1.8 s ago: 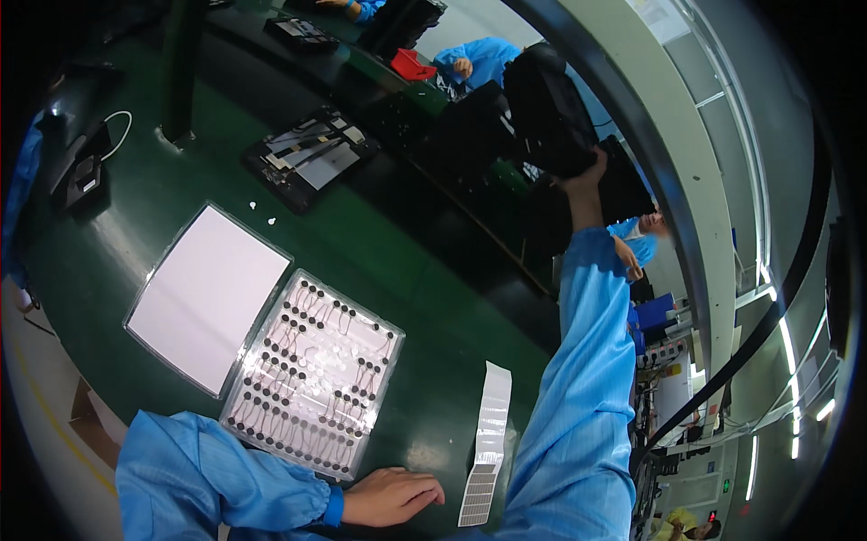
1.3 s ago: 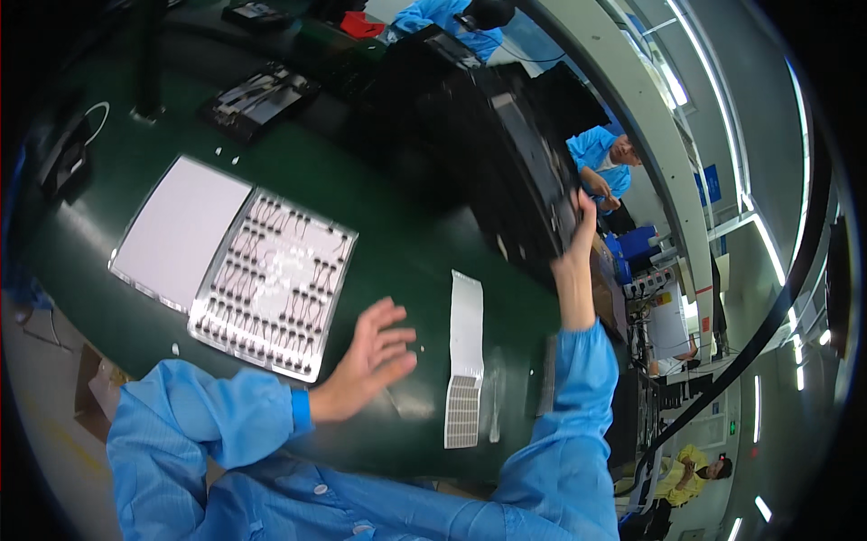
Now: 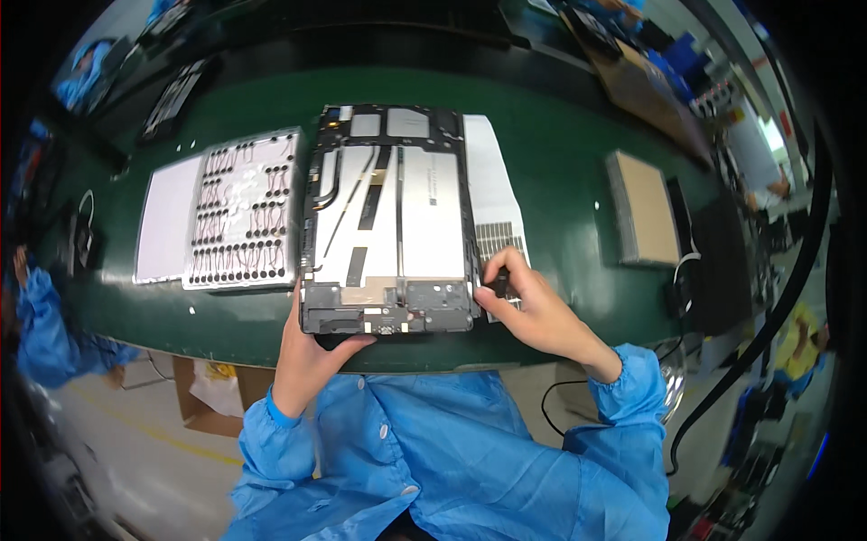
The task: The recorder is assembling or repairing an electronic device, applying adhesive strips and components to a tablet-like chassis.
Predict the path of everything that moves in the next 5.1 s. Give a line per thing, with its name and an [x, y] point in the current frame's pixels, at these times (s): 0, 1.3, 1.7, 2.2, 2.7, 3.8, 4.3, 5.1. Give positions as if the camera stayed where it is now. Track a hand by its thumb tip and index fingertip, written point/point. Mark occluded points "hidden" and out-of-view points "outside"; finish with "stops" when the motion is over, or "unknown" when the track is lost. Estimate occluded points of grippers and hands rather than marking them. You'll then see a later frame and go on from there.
tablet chassis: [389, 219] [369, 202] [369, 202] [369, 202] [396, 207] [402, 211] [388, 225] [397, 210]
black tweezers: [499, 283] [547, 185] [540, 200] [554, 188] [451, 72] [543, 126] [532, 204] [470, 70]
small gray adhesive strip: hidden hidden hidden hidden hidden hidden [501, 232] [415, 89]
left hand: [369, 344]/[335, 288] [496, 271]/[493, 248] [487, 272]/[495, 256] [489, 201]/[504, 195] [332, 137]/[339, 101] [371, 110]/[391, 102] [467, 211]/[482, 217] [375, 111]/[390, 92]
right hand: [479, 291]/[494, 272] [552, 174]/[526, 184] [530, 201]/[520, 207] [550, 181]/[535, 189] [442, 67]/[435, 82] [529, 121]/[519, 123] [523, 204]/[522, 209] [468, 54]/[459, 78]

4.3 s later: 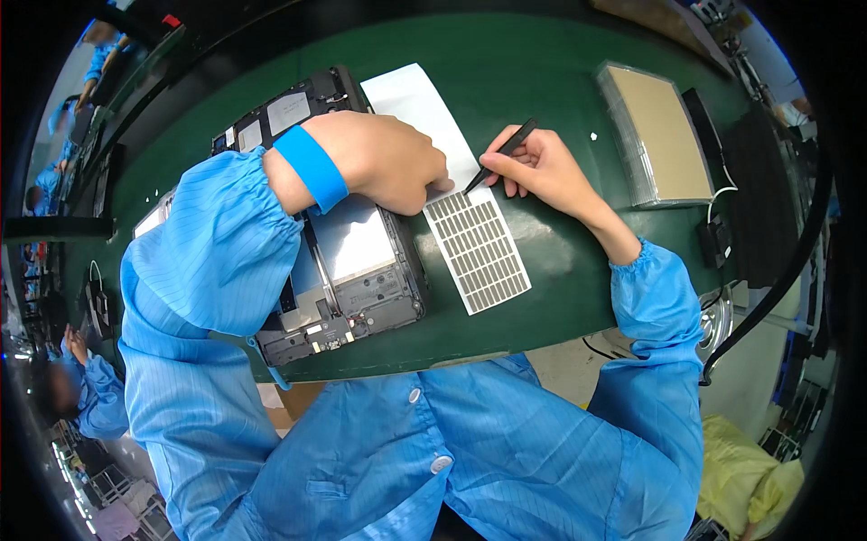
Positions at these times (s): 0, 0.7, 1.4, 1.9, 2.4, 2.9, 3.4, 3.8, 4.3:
tablet chassis: [329, 227] [322, 215] [317, 226] [312, 228] [303, 239] stops
black tweezers: [501, 154] [346, 28] [343, 39] [368, 7] [196, 164] [207, 215] [181, 175] [155, 176] [156, 183]
small gray adhesive strip: [465, 199] [280, 85] [311, 101] hidden hidden hidden hidden hidden hidden
small round wired component: hidden hidden hidden hidden hidden hidden [186, 207] [165, 210] [158, 213]
left hand: [412, 186]/[441, 183] [268, 118]/[278, 91] [273, 118]/[292, 102] [292, 132]/[311, 107] [167, 210]/[168, 191] [173, 205]/[179, 190] [191, 224]/[187, 209] [172, 216]/[166, 212] [160, 217]/[155, 210]
right hand: [489, 158]/[491, 161] [331, 14]/[343, 41] [319, 41]/[344, 61] [340, 13]/[349, 17] [205, 172]/[183, 176] [225, 209]/[218, 220] [192, 202]/[180, 186] [160, 208]/[155, 190] [152, 212]/[148, 199]

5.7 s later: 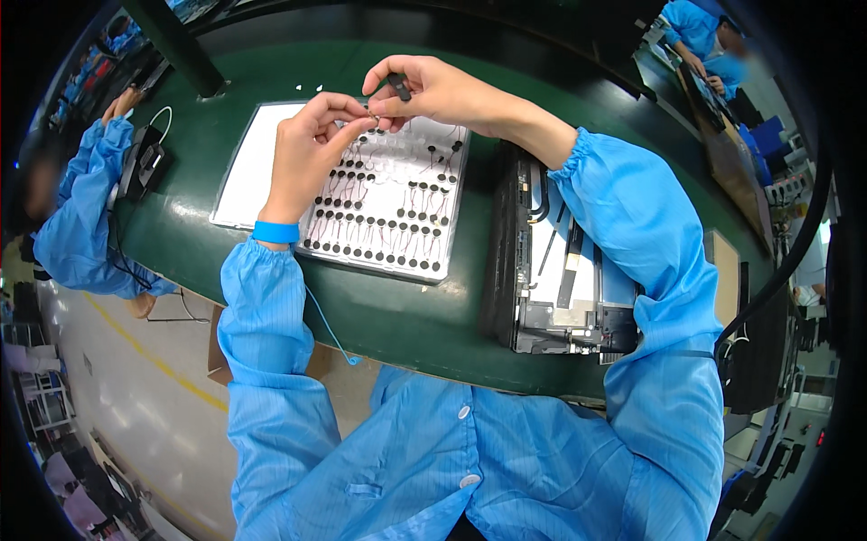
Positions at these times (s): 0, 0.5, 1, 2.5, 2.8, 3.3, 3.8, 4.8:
tablet chassis: [569, 257] [569, 257] [569, 257] [538, 233] [546, 234] [592, 155] [541, 65] [453, 47]
black tweezers: [398, 87] [421, 86] [575, 52] [621, 152] [645, 184] hidden hidden [646, 262]
small round wired component: [374, 116] [401, 118] hidden hidden hidden hidden hidden hidden
left hand: [368, 121]/[361, 114] [380, 154]/[379, 147] [488, 77]/[486, 67] [596, 163]/[587, 155] [588, 161]/[584, 144] [532, 204]/[501, 127] [551, 220]/[559, 191] [612, 323]/[611, 293]
right hand: [374, 108]/[369, 97] [399, 108]/[400, 95] [528, 66]/[535, 56] [595, 160]/[602, 140] [614, 187]/[627, 168] [653, 146]/[668, 127] [581, 65]/[592, 58] [635, 266]/[628, 265]

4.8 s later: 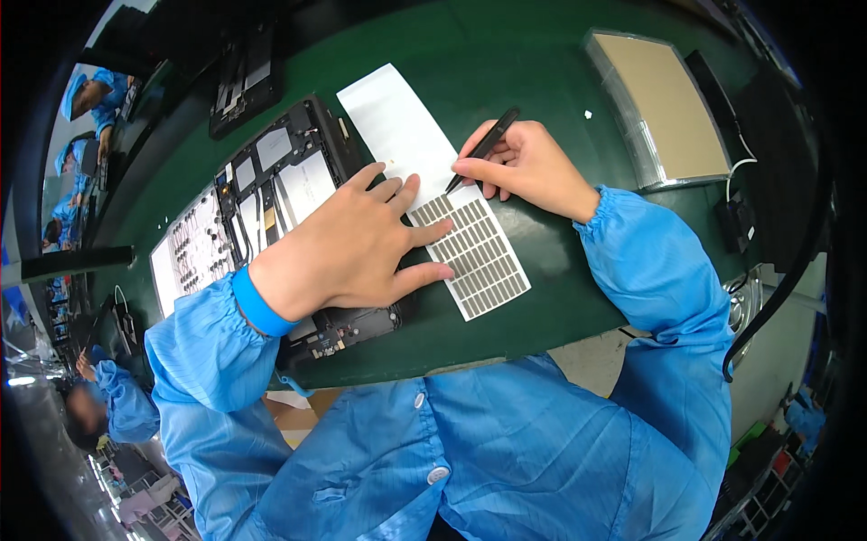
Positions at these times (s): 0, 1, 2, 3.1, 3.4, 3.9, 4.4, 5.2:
tablet chassis: [298, 216] [329, 223] [323, 222] [298, 218] [298, 218] [310, 238] [322, 234] [313, 238]
black tweezers: [484, 149] [256, 106] [253, 101] [484, 145] [481, 154] [361, 61] [318, 70] [316, 52]
small gray adhesive strip: [446, 203] [240, 173] [245, 165] hidden hidden hidden hidden hidden
small gray adhesive strip: hidden hidden hidden hidden [445, 207] [317, 127] [288, 135] hidden
left hand: [442, 268]/[447, 222] [240, 192]/[228, 162] [236, 196]/[240, 176] [444, 264]/[448, 228] [440, 260]/[446, 224] [260, 184]/[264, 170] [262, 163]/[271, 138] [267, 184]/[275, 144]
right hand: [460, 168]/[464, 168] [235, 118]/[259, 118] [236, 122]/[259, 123] [466, 153]/[468, 154] [462, 166]/[463, 164] [341, 62]/[354, 80] [296, 75]/[316, 83] [299, 60]/[301, 57]

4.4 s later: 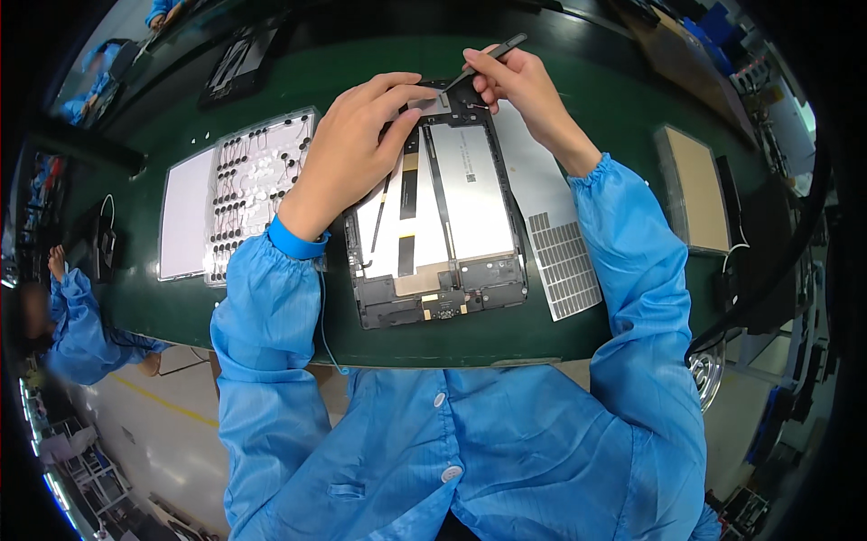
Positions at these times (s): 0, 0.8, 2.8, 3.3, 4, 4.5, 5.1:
black tweezers: [485, 62] [502, 49] [268, 82] [358, 43] [550, 66] [515, 68] [490, 94]
small round wired component: hidden hidden [245, 139] [310, 102] [469, 65] [467, 88] hidden
left hand: [413, 111]/[427, 95] [409, 132]/[432, 101] [238, 152]/[234, 151] [252, 166]/[245, 165] [450, 88]/[449, 75] [455, 89]/[452, 82] [458, 121]/[443, 115]
right hand: [470, 55]/[470, 72] [490, 46]/[479, 44] [248, 122]/[259, 96] [313, 78]/[345, 51] [488, 62]/[522, 62] [478, 80]/[501, 75] [457, 115]/[476, 98]

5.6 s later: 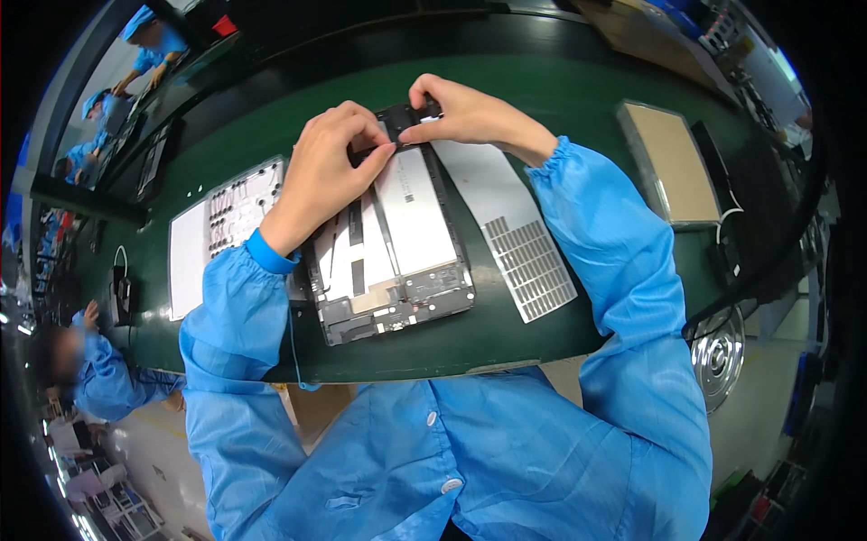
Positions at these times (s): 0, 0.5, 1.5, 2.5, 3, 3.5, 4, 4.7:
tablet chassis: [383, 227] [390, 222] [329, 73] stops
tablet chassis: hidden hidden [390, 223] [390, 223] [390, 223] [395, 214] [411, 222] [403, 218]
black tweezers: [431, 105] hidden hidden [542, 185] [553, 162] [555, 154] [518, 126] [380, 116]
small gray adhesive strip: hidden hidden hidden [511, 222] [520, 186] [517, 177] [475, 156] [343, 165]
left hand: [388, 148]/[378, 144] [359, 154]/[345, 121] [372, 227]/[361, 190] [492, 269]/[504, 240] [398, 172]/[414, 142] [357, 232]/[321, 193] [339, 219]/[346, 178] [340, 218]/[359, 176]
right hand: [403, 139]/[421, 111] [448, 148]/[467, 131] [408, 24]/[412, 19] [527, 189]/[525, 193] [550, 155]/[535, 161] [552, 144]/[533, 151] [515, 115]/[500, 126] [362, 123]/[368, 129]

